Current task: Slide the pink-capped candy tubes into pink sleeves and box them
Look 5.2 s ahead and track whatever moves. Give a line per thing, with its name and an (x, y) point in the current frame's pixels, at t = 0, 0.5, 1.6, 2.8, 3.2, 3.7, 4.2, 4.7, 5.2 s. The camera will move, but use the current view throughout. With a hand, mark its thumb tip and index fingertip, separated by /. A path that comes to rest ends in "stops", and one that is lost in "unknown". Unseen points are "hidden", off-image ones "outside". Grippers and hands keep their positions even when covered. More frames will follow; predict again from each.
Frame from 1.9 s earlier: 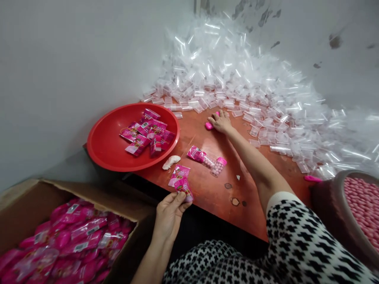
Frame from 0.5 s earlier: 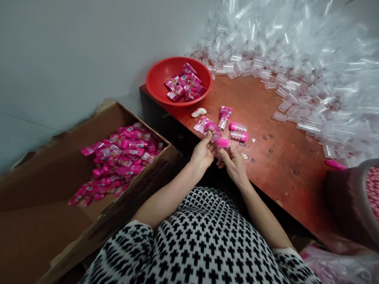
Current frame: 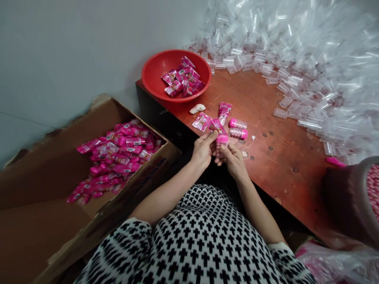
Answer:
pink printed sleeve: (202, 121) (202, 121) (202, 121) (205, 120) (212, 134) (212, 146) (210, 140) (208, 137) (206, 134)
left hand: (219, 130)/(217, 138) (227, 138)/(222, 146) (222, 137)/(220, 142) (201, 121)/(203, 120) (211, 136)/(211, 132) (217, 148)/(212, 150) (209, 142)/(210, 142) (207, 141)/(209, 139) (207, 134)/(206, 135)
right hand: (221, 146)/(219, 149) (223, 147)/(220, 150) (224, 148)/(223, 145) (219, 138)/(218, 143) (214, 133)/(219, 127) (227, 135)/(230, 127) (231, 141)/(237, 130) (232, 138)/(234, 137) (251, 134)/(252, 131)

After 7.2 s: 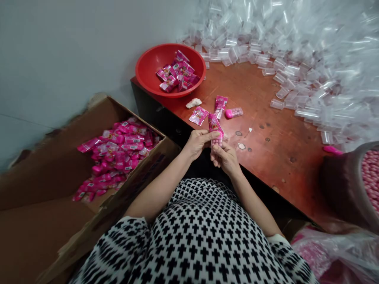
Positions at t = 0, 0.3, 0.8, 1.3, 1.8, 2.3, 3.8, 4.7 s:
pink-capped candy tube: (217, 140) (218, 139) (220, 137) (218, 139) (215, 140) (212, 145) (208, 148) (206, 148)
pink printed sleeve: (214, 125) (216, 125) (218, 125) (214, 127) (211, 129) (211, 134) (208, 137) (206, 136)
right hand: (213, 145)/(213, 150) (212, 144)/(214, 150) (215, 143)/(216, 150) (213, 145)/(215, 150) (209, 147)/(212, 152) (207, 151)/(211, 155) (205, 154)/(209, 158) (213, 153)/(213, 152)

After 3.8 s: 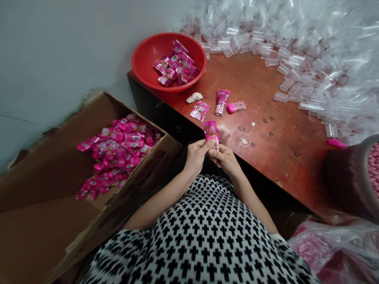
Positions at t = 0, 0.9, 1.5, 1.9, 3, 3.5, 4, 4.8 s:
pink-capped candy tube: (214, 144) (211, 143) (145, 132) hidden hidden hidden hidden hidden
pink-capped candy tube: (236, 107) (236, 107) (236, 107) (236, 107) (236, 107) (236, 107) (235, 105) (222, 125)
pink printed sleeve: (211, 133) (209, 132) (139, 121) hidden hidden hidden hidden hidden
pink printed sleeve: (200, 110) (200, 110) (200, 110) (202, 109) (188, 107) (188, 116) (191, 120) (196, 114)
left hand: (215, 140)/(216, 146) (215, 142)/(215, 148) (147, 134)/(161, 131) (201, 115)/(199, 108) (190, 109)/(191, 115) (190, 118)/(187, 122) (189, 123)/(190, 122) (197, 114)/(198, 116)
right hand: (209, 149)/(213, 154) (217, 148)/(216, 147) (197, 142)/(198, 139) (207, 140)/(207, 143) (198, 107)/(206, 101) (212, 107)/(215, 103) (227, 109)/(231, 107) (222, 127)/(221, 132)

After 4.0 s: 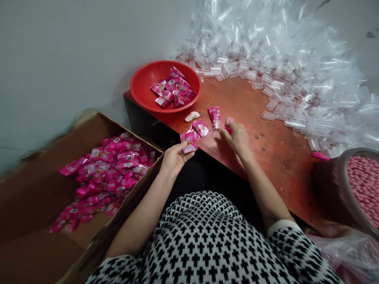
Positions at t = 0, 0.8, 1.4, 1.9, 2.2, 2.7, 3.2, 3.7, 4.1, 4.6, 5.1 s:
pink-capped candy tube: (229, 125) (219, 146) (213, 150) (216, 150) (218, 148) (218, 150) hidden hidden hidden hidden hidden
pink-capped candy tube: (216, 123) (216, 123) (216, 123) (216, 123) (216, 123) (216, 123) (216, 124) (217, 144) (217, 164) (220, 175) (222, 177)
pink printed sleeve: (189, 141) (194, 136) (206, 136) (214, 135) (215, 138) (214, 142) hidden hidden hidden hidden hidden
pink printed sleeve: (214, 114) (214, 114) (214, 114) (214, 114) (214, 114) (214, 114) (215, 115) (213, 134) (209, 150) (212, 160) (226, 160)
left hand: (187, 143)/(188, 143) (195, 135)/(196, 136) (208, 136)/(206, 143) (217, 141)/(213, 146) (220, 144)/(217, 148) (218, 149)/(216, 153) (128, 145)/(146, 142) (212, 138)/(212, 142) (223, 156)/(220, 156) (220, 169)/(220, 164) (218, 167)/(216, 160)
right hand: (222, 128)/(225, 126) (220, 148)/(218, 151) (211, 153)/(210, 155) (213, 152)/(210, 154) (214, 150)/(213, 153) (216, 152)/(217, 149) (214, 124)/(221, 120) (217, 149)/(217, 149) (213, 172)/(216, 165) (217, 183)/(219, 176) (231, 182)/(222, 181)

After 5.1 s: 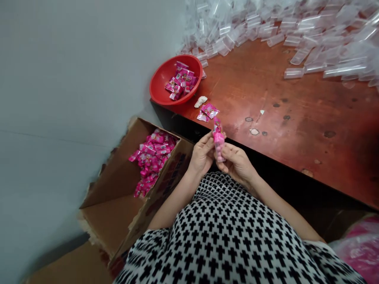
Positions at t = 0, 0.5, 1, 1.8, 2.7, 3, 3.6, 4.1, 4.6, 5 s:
pink-capped candy tube: (220, 148) (221, 148) (218, 150) (219, 150) (214, 152) (212, 153) (210, 152) (212, 152) (212, 155) (210, 154)
pink printed sleeve: (218, 129) (219, 131) (214, 133) (214, 133) (209, 136) (207, 137) (205, 136) (207, 137) (201, 142) (201, 144)
left hand: (213, 137)/(216, 133) (214, 144)/(219, 141) (211, 146)/(215, 148) (215, 154)/(217, 157) (208, 147)/(211, 149) (206, 148)/(209, 152) (202, 151)/(206, 150) (210, 147)/(218, 152) (208, 143)/(208, 141) (209, 141)/(210, 142)
right hand: (222, 148)/(219, 151) (222, 148)/(221, 150) (220, 151)/(220, 153) (219, 148)/(219, 151) (215, 152)/(216, 153) (214, 153)/(215, 155) (211, 153)/(212, 153) (213, 151)/(216, 155) stops

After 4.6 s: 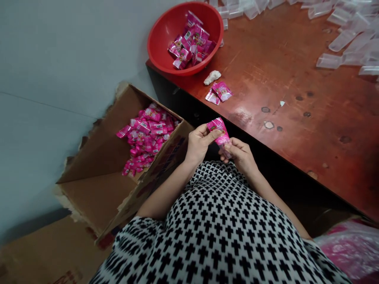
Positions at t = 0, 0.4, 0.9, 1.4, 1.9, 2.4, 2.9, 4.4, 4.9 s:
pink-capped candy tube: (224, 145) (223, 145) (223, 147) (220, 148) (221, 147) (218, 153) (214, 155) (254, 109) (254, 109)
pink printed sleeve: (218, 129) (218, 131) (219, 134) (215, 134) (214, 135) (214, 137) (210, 137) (233, 122) (228, 119)
left hand: (221, 130)/(219, 129) (222, 128)/(222, 130) (222, 133)/(220, 136) (217, 131)/(217, 136) (217, 137)/(214, 138) (217, 139)/(214, 142) (211, 131)/(210, 135) (228, 124)/(225, 134) (224, 125)/(223, 134)
right hand: (224, 145)/(224, 149) (225, 142)/(225, 146) (226, 143)/(224, 147) (222, 145)/(224, 149) (223, 144)/(225, 150) (221, 150)/(221, 152) (216, 152)/(213, 154) (238, 116)/(245, 113) (234, 112)/(237, 105)

